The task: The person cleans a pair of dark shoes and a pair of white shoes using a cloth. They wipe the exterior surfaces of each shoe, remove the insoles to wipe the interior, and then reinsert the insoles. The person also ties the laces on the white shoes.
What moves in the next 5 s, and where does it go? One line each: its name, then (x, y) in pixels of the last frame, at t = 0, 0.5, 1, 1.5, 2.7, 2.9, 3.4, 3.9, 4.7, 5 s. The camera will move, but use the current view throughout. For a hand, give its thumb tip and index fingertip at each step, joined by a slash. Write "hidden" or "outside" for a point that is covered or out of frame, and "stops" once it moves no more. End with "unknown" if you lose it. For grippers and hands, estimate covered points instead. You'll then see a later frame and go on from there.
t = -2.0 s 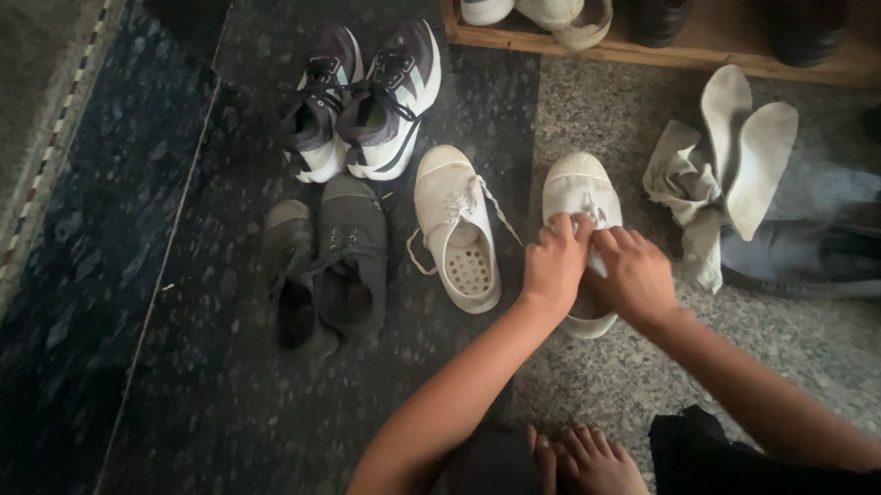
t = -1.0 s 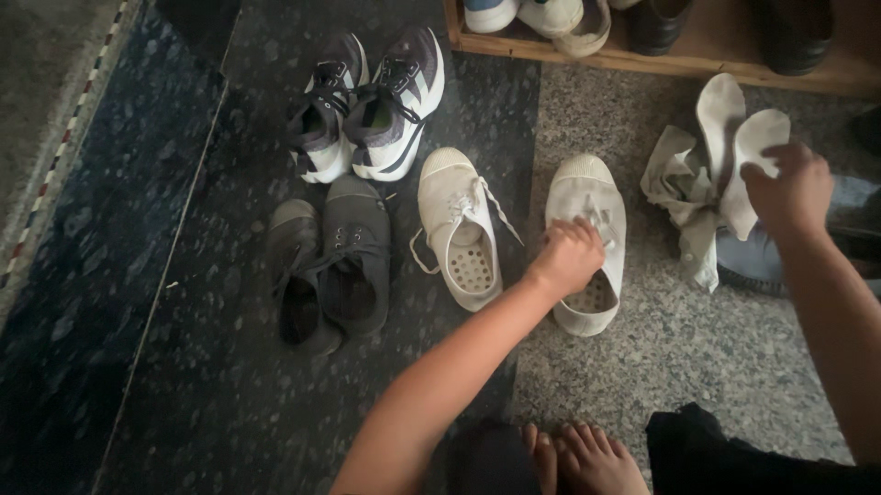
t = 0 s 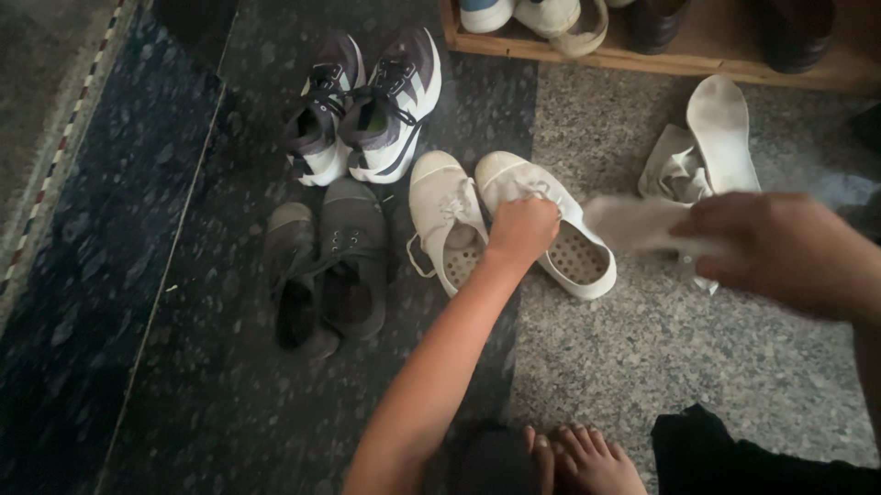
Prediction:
white canvas shoe: (449, 223) (449, 223) (449, 223) (449, 223) (449, 223) (449, 223) (449, 223) (449, 223) (460, 223) (471, 231)
white insole: (668, 227) (620, 266) (636, 308) (611, 296) (584, 267) (582, 272) (572, 265) (598, 254) stops
white insole: (724, 139) (724, 139) (724, 139) (724, 139) (724, 139) (724, 139) (724, 139) (717, 140) (725, 105) (569, 226)
left hand: (556, 216)/(547, 221) (556, 215)/(547, 223) (547, 217)/(547, 224) (556, 224)/(556, 230) (545, 229)/(546, 232) (546, 226)/(546, 231) (553, 232)/(553, 236) (500, 214)/(503, 194) (464, 227)/(449, 205) (481, 229)/(466, 225)
right hand: (692, 267)/(679, 235) (624, 298)/(614, 267) (606, 297)/(603, 250) (607, 260)/(597, 239) (576, 233)/(584, 228) (583, 244)/(600, 242) (588, 243)/(583, 227) (707, 222)/(722, 158) (721, 126)/(768, 113) (623, 258)/(622, 205)

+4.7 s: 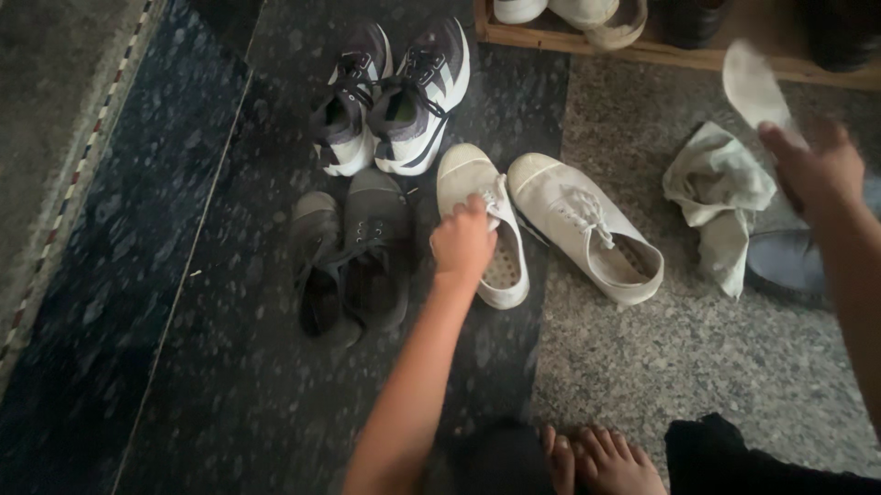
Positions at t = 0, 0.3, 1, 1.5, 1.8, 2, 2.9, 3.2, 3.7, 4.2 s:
white canvas shoe: (483, 223) (495, 232) (493, 232) (498, 240) (506, 246) (509, 248) (504, 245) (509, 247) (512, 257) (516, 256)
white insole: (769, 114) (613, 239) (589, 283) (583, 304) (563, 305) (558, 299) (540, 284) (538, 295) (536, 314) (536, 314)
left hand: (486, 226)/(473, 203) (504, 229)/(488, 225) (500, 235)/(497, 236) (511, 244)/(510, 248) (523, 253)/(523, 257) (518, 252)/(520, 255) (516, 250)/(515, 255) (518, 252)/(513, 253) (509, 268)/(494, 256) (487, 248)/(488, 249)
right hand: (759, 133)/(810, 120) (650, 266)/(651, 212) (602, 267)/(591, 257) (573, 285)/(573, 261) (533, 261)/(541, 242) (566, 285)/(573, 249) (563, 309)/(528, 297) (540, 292)/(534, 284) (532, 239)/(540, 230) (550, 213)/(543, 222)

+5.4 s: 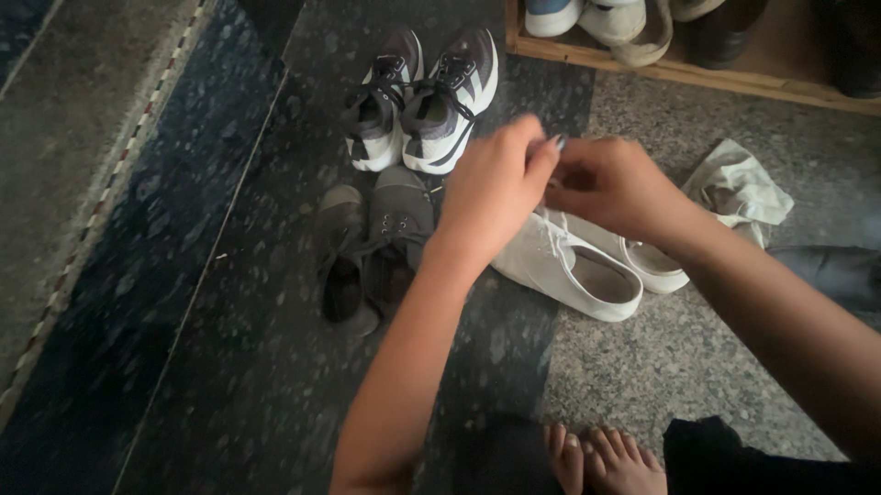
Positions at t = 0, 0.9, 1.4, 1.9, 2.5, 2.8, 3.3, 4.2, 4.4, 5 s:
white canvas shoe: (557, 267) (532, 264) (533, 264) (532, 263) (531, 264) (532, 261) (533, 258) (543, 263) (549, 264) (544, 258)
left hand: (551, 143)/(537, 151) (558, 246)/(547, 238) (547, 256)/(546, 229) (526, 250)/(519, 246) (534, 241)/(521, 244) (536, 239)/(519, 246) (529, 247)/(524, 244) (522, 253)/(518, 247) (523, 240)/(521, 241) (513, 243)/(513, 266)
right hand: (544, 199)/(545, 182) (564, 168)/(555, 159) (575, 139)/(571, 136) (551, 237)/(531, 220) (542, 251)/(543, 240) (567, 245)/(564, 248) (657, 191)/(657, 206) (531, 268)/(515, 234) (530, 258)/(522, 247) (565, 249)/(558, 211)

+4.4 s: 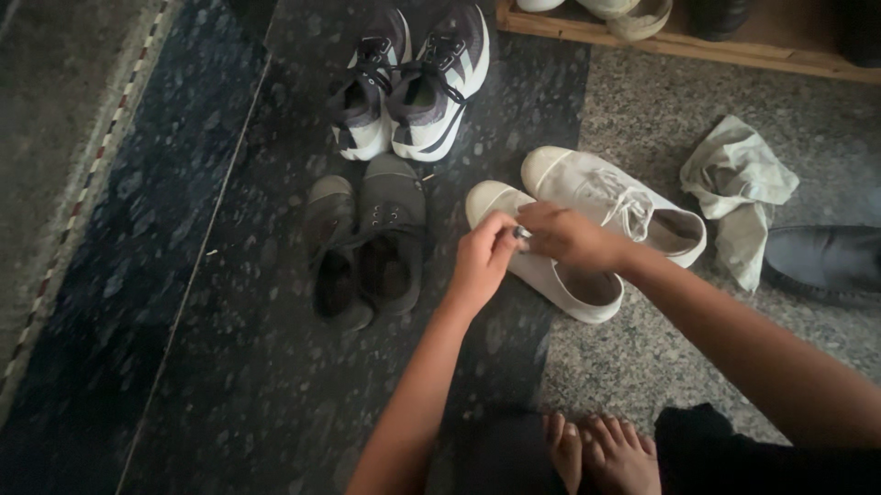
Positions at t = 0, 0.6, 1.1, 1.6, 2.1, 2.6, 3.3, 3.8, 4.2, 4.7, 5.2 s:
left hand: (516, 232)/(515, 232) (506, 233)/(507, 257) (515, 222)/(531, 236) (535, 245)/(543, 258) (518, 250)/(524, 265) (524, 252)/(523, 262) (518, 254)/(512, 275) (516, 251)/(510, 272) (520, 249)/(514, 270) (521, 247)/(540, 258) (500, 256)/(495, 241)
right hand: (524, 250)/(516, 239) (561, 240)/(553, 200) (608, 247)/(611, 247) (535, 225)/(533, 227) (538, 258)/(524, 233) (539, 254)/(530, 245) (539, 259)/(531, 244) (549, 238)/(538, 229) (552, 205)/(539, 185) (547, 246)/(542, 229) (597, 232)/(604, 220)

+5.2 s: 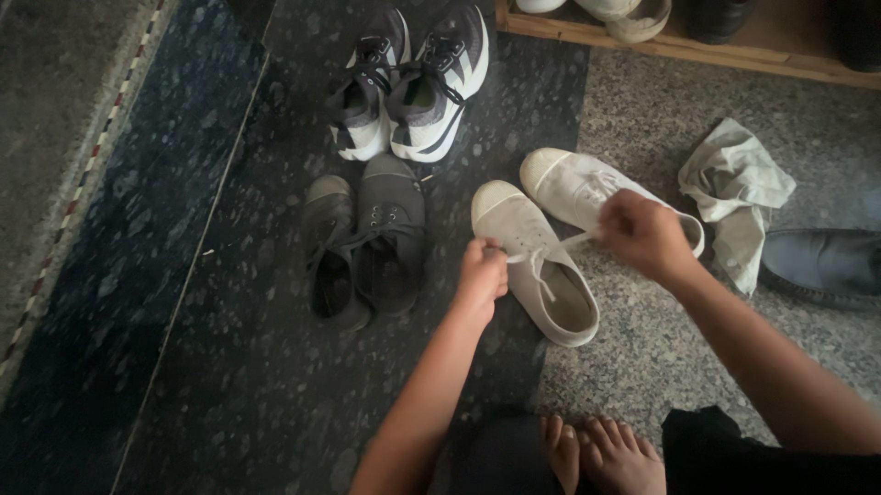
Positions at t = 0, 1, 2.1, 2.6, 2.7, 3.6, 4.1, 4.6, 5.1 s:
white canvas shoe: (607, 202) (613, 202) (606, 211) (598, 224) (595, 223) (581, 229) stops
white canvas shoe: (535, 261) (541, 266) (449, 237) stops
left hand: (504, 258)/(499, 243) (513, 246)/(509, 231) (466, 233)/(472, 227) (550, 257)/(562, 229) (565, 257)/(574, 226) (574, 263)/(580, 224) (575, 263)/(578, 236) (571, 251)/(581, 236) (571, 236)/(569, 228)
right hand: (601, 236)/(607, 224) (608, 239)/(601, 222) (648, 224)/(652, 198) (627, 249)/(642, 213) (612, 265)/(630, 226) (601, 227)/(601, 223) (670, 191)/(669, 196) (776, 134)/(778, 140) (594, 259)/(595, 238)

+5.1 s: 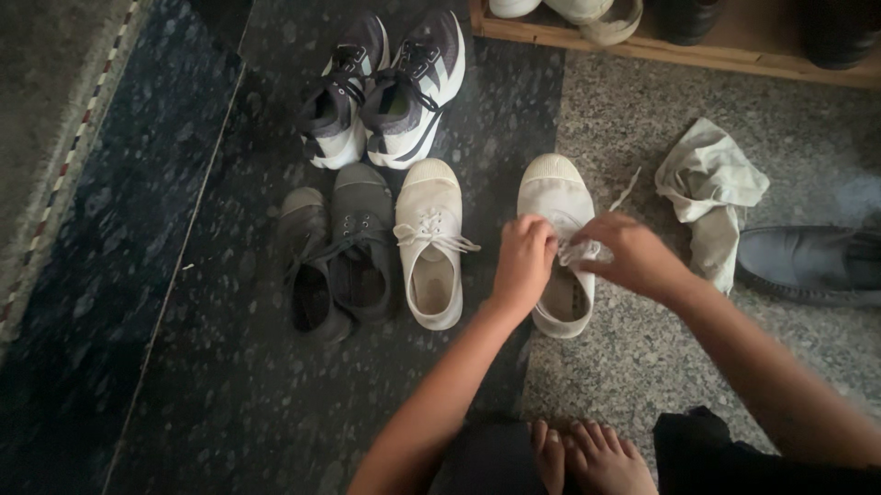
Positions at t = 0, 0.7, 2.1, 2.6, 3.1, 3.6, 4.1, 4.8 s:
left hand: (553, 241)/(550, 234) (568, 224)/(555, 235) (567, 280)/(554, 217) (550, 265)/(549, 218) (560, 265)/(545, 216) (549, 264)/(544, 215) (545, 242)/(509, 219) (517, 200)/(528, 221)
right hand: (576, 264)/(577, 243) (602, 222)/(606, 192) (648, 248)/(642, 235) (563, 304)/(597, 274) (571, 298)/(596, 270) (567, 297)/(562, 278) (578, 249)/(590, 233) (609, 211)/(608, 203)

